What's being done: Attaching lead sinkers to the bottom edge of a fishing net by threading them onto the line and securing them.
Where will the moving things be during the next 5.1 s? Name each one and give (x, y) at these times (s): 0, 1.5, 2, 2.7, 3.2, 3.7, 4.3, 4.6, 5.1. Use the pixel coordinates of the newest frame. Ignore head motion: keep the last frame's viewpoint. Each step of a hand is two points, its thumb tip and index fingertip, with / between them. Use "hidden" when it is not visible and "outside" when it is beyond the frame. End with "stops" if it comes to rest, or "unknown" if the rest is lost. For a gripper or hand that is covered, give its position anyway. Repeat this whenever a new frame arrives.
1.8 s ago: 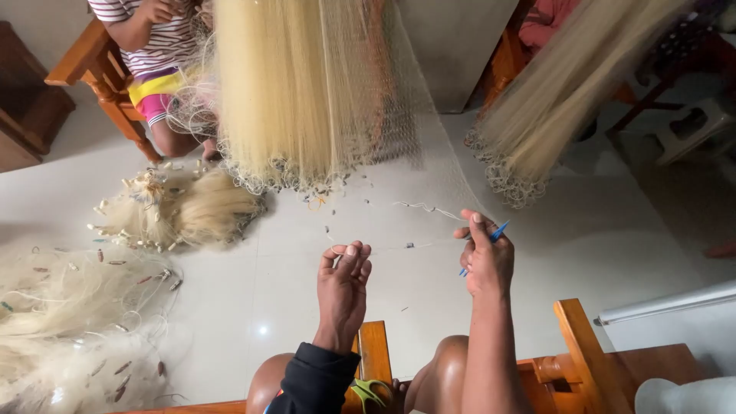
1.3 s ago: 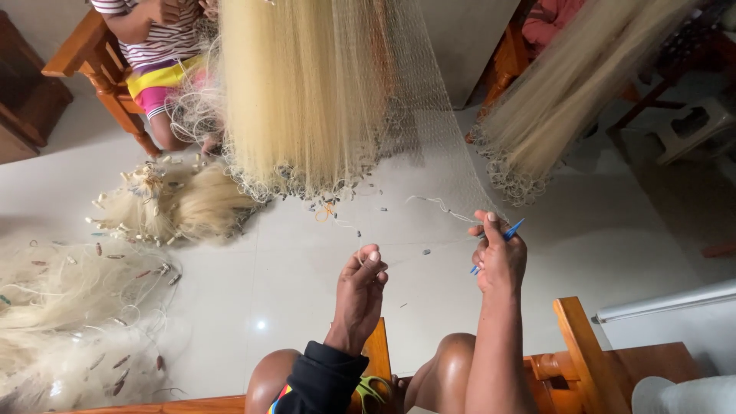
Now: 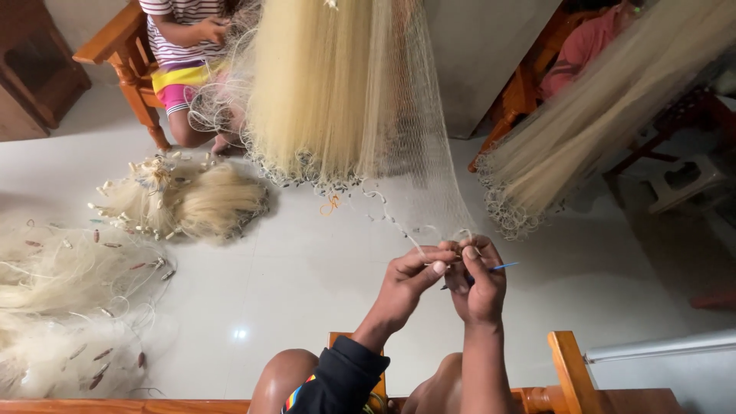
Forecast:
blue netting needle: (488, 271) (389, 309) hidden hidden (448, 259) (436, 265) (437, 266) (435, 265) hidden
green-handled scissors: (362, 394) (362, 394) (362, 394) (395, 324) (422, 236) (414, 245) (418, 246) (420, 249) (365, 364)
cream fishing net with lead sinker line: (339, 98) (303, 95) (304, 98) (293, 95) (302, 92) (319, 89) (324, 92) (328, 92) (328, 87)
left hand: (445, 264)/(453, 252) (325, 227)/(335, 222) (392, 246)/(380, 245) (384, 229)/(373, 230) (363, 231)/(352, 232) (371, 236)/(364, 238) (372, 236)/(361, 237) (353, 225)/(352, 216) (307, 222)/(316, 230)
right hand: (470, 250)/(464, 242) (378, 317)/(384, 322) (373, 404)/(377, 402) (395, 338)/(401, 325) (422, 251)/(431, 221) (412, 262)/(413, 231) (417, 261)/(416, 232) (422, 275)/(419, 247) (381, 356)/(375, 364)

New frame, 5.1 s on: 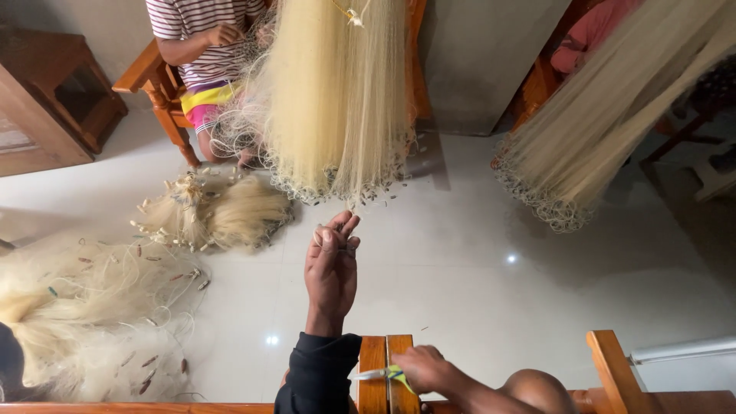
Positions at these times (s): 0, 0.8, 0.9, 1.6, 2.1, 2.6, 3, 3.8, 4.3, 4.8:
blue netting needle: hidden hidden hidden (412, 230) (481, 207) (490, 219) (484, 218) (462, 216) (458, 219) (488, 214)
green-handled scissors: (390, 374) (398, 389) stops
left hand: (326, 234)/(335, 241) (343, 232)/(326, 243) (352, 228)/(335, 244) (434, 252)/(395, 256) (399, 242)/(367, 264) (396, 240)/(369, 263) (390, 234)/(373, 255) (445, 272)/(418, 251) (426, 251)/(400, 270) (402, 248)/(372, 260)
right hand: (408, 365)/(402, 373) (389, 348)/(390, 342) (405, 299)/(397, 296) (420, 222)/(421, 211) (509, 197)/(504, 193) (514, 205)/(506, 198) (502, 203)/(493, 194) (479, 198)/(467, 189) (471, 200)/(462, 192) (497, 201)/(486, 191)

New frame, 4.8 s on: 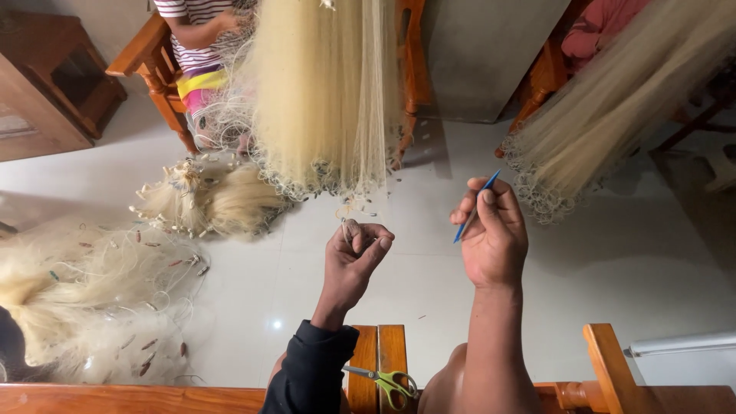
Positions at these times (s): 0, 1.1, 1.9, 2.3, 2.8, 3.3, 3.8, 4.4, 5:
blue netting needle: (477, 205) (429, 231) (433, 231) (419, 238) (428, 227) (433, 238) (433, 247) (437, 249) (406, 239)
cream fishing net with lead sinker line: (324, 98) (330, 97) (317, 101) (313, 101) (325, 98) (340, 101) (344, 107) (325, 112) (308, 105)
left hand: (390, 240)/(359, 252) (383, 236)/(353, 251) (377, 241)/(348, 256) (378, 240)/(351, 256) (361, 230)/(347, 246) (374, 250)/(358, 265) (378, 255)/(358, 270) (379, 261)/(360, 277) (371, 252)/(349, 267)
right hand: (487, 192)/(476, 181) (399, 226)/(395, 225) (405, 226)/(400, 226) (388, 238)/(383, 226) (395, 228)/(391, 228) (396, 241)/(393, 241) (393, 253)/(391, 252) (396, 258)/(392, 257) (400, 230)/(391, 229)

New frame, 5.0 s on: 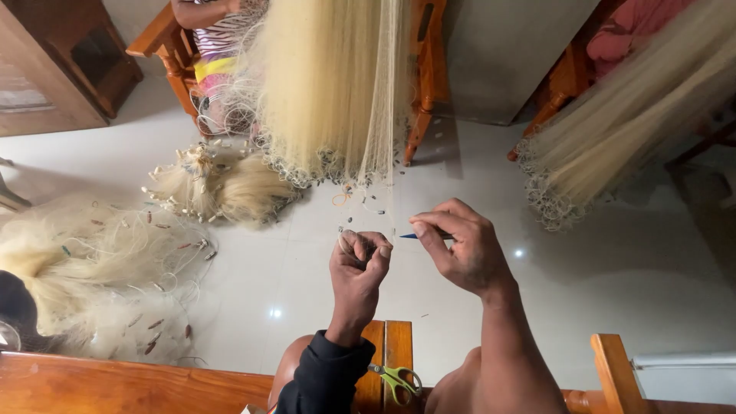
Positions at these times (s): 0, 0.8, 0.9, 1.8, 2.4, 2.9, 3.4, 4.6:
blue netting needle: (425, 236) (392, 236) (385, 238) (404, 254) (414, 245) (475, 264) (417, 255) (430, 286)
cream fishing net with lead sinker line: (333, 92) (335, 88) (334, 89) (337, 94) (327, 92) (330, 96) (340, 98) (343, 76)
left hand: (387, 247)/(364, 260) (400, 242)/(377, 246) (398, 242)/(375, 246) (384, 244)/(359, 255) (392, 245)/(368, 258) (385, 247)/(358, 254) (395, 250)/(366, 261) (363, 244)/(338, 248)
right hand: (420, 226)/(410, 224) (387, 243)/(381, 234) (387, 244)/(376, 233) (410, 261)/(401, 251) (422, 246)/(406, 223) (473, 277)/(464, 264) (402, 250)/(401, 276) (418, 295)/(409, 279)

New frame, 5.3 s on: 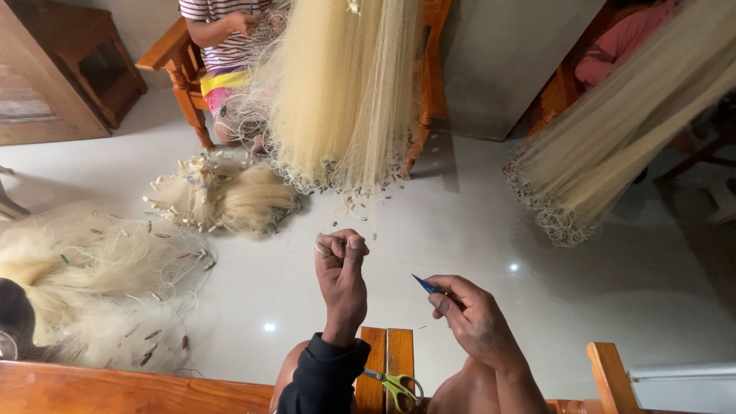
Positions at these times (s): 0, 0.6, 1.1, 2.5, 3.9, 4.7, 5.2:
blue netting needle: (430, 287) (422, 293) (430, 255) (377, 261) (471, 316) (398, 247) (385, 266)
left hand: (356, 242)/(342, 256) (344, 239)/(335, 254) (372, 262)/(355, 257) (333, 273)/(371, 258) (379, 246)/(351, 256) (350, 244)/(361, 252) (340, 256)/(376, 264)
right hand: (431, 302)/(423, 287) (426, 308)/(420, 298) (436, 258)/(425, 253) (373, 269)/(373, 246) (430, 321)/(421, 315) (405, 242)/(402, 240) (380, 281)/(374, 274)

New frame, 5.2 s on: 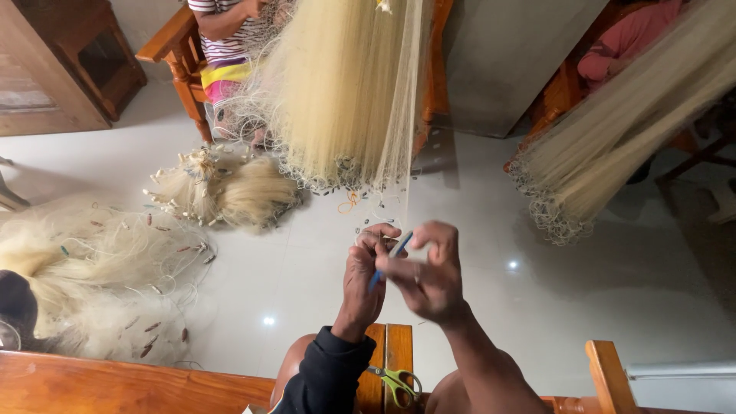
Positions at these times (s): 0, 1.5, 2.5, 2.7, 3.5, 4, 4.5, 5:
blue netting needle: (391, 259) (506, 288) (401, 240) (401, 238) (406, 240) (422, 234) (570, 253) (414, 329)
cream fishing net with lead sinker line: (348, 95) (367, 94) (357, 90) (355, 90) (359, 91) stops
left hand: (346, 249)/(381, 256) (381, 234)/(380, 216) (351, 229)/(361, 233) (357, 231)/(368, 234) (366, 237)/(377, 241) (385, 238)/(396, 244) (355, 240)/(352, 232) (375, 257)/(355, 244)
right hand: (386, 274)/(381, 266) (474, 292)/(459, 286) (408, 242)/(401, 237) (409, 239)/(402, 237) (417, 245)/(408, 252) (422, 236)/(420, 227) (546, 256)/(537, 246) (413, 352)/(386, 326)

